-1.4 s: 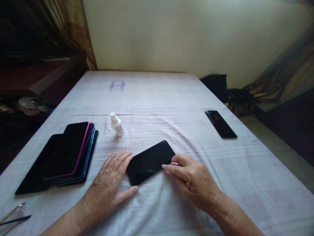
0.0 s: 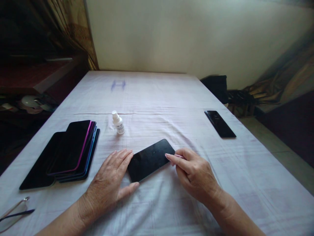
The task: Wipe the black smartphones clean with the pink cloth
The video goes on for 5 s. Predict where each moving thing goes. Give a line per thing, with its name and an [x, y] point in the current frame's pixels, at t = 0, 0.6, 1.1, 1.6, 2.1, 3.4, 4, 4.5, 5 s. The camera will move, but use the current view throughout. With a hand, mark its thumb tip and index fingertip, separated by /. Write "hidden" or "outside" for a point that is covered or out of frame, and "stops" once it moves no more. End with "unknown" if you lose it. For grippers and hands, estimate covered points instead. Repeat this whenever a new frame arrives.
small pink cloth: [179, 157] [168, 163] [165, 161] [159, 144] [171, 151] [181, 152] [186, 151] [174, 159] [178, 153]
left hand: [135, 180]/[135, 154] [135, 181]/[135, 155] [133, 180]/[136, 155] [131, 179]/[135, 155] [130, 161]/[133, 147] [141, 181]/[147, 154] [144, 180]/[141, 152] stops
right hand: [179, 161]/[166, 155] [166, 167]/[156, 161] [164, 165]/[152, 162] [158, 148]/[149, 150] [171, 156]/[159, 157] [178, 156]/[169, 150] [183, 155]/[174, 149] [173, 162]/[164, 157] [177, 156]/[168, 151]

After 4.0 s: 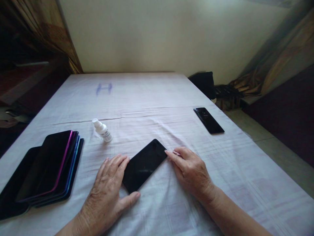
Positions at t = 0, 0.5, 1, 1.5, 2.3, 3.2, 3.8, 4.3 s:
small pink cloth: [176, 153] [165, 163] [169, 156] [168, 155] [161, 167] [164, 169] [162, 170] [159, 168]
right hand: [174, 158]/[165, 152] [164, 166]/[154, 162] [168, 159]/[158, 155] [166, 159]/[157, 154] [158, 171]/[150, 165] [163, 172]/[153, 169] [161, 174]/[151, 170] [158, 172]/[149, 168]

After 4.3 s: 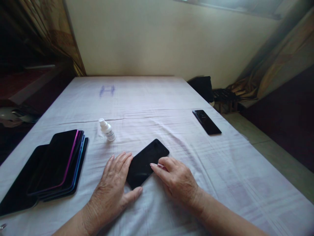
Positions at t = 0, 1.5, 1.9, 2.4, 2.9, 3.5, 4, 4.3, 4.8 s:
small pink cloth: [160, 166] [159, 163] [167, 155] [165, 156] [160, 157] [162, 152] [164, 141] [160, 149] [162, 148]
right hand: [159, 169]/[151, 166] [157, 166]/[149, 161] [166, 159]/[157, 153] [164, 161]/[154, 155] [158, 161]/[150, 156] [160, 157]/[151, 152] [163, 145]/[154, 141] [159, 150]/[151, 147] [161, 152]/[152, 148]

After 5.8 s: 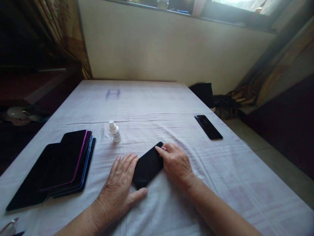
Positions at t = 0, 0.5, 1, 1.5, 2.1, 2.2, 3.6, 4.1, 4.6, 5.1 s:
small pink cloth: [164, 148] [157, 153] [163, 146] [170, 144] [181, 157] [181, 157] [170, 147] [170, 147] [183, 155] [178, 161]
right hand: [161, 152]/[155, 148] [153, 156]/[148, 153] [162, 150]/[154, 145] [169, 148]/[160, 143] [179, 161]/[170, 154] [179, 161]/[170, 154] [169, 151]/[161, 146] [169, 152]/[161, 146] [186, 156]/[177, 149] [176, 166]/[167, 159]

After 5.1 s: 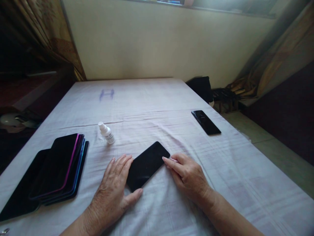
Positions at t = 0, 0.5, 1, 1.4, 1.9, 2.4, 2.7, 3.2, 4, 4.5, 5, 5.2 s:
small pink cloth: [173, 160] [179, 155] [174, 158] [170, 159] [168, 159] [169, 151] [163, 152] [160, 150] [159, 152] [159, 150] hidden hidden
right hand: [172, 165]/[162, 158] [176, 158]/[168, 153] [172, 163]/[162, 156] [169, 162]/[160, 156] [167, 162]/[158, 158] [168, 157]/[161, 150] [162, 157]/[154, 151] [158, 155]/[151, 150] [151, 161]/[150, 150] [150, 162]/[149, 150] [150, 160]/[150, 148] [149, 163]/[147, 150]

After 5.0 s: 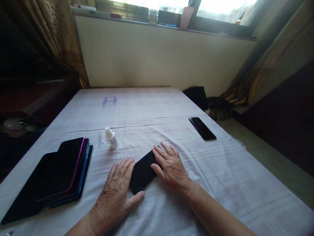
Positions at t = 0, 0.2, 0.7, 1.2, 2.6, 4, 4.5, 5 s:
right hand: [151, 163]/[151, 152] [151, 166]/[149, 154] [170, 158]/[160, 154] [168, 151]/[158, 150] [174, 167]/[165, 160] [163, 163]/[156, 159] [161, 163]/[154, 158] [160, 162]/[152, 158]

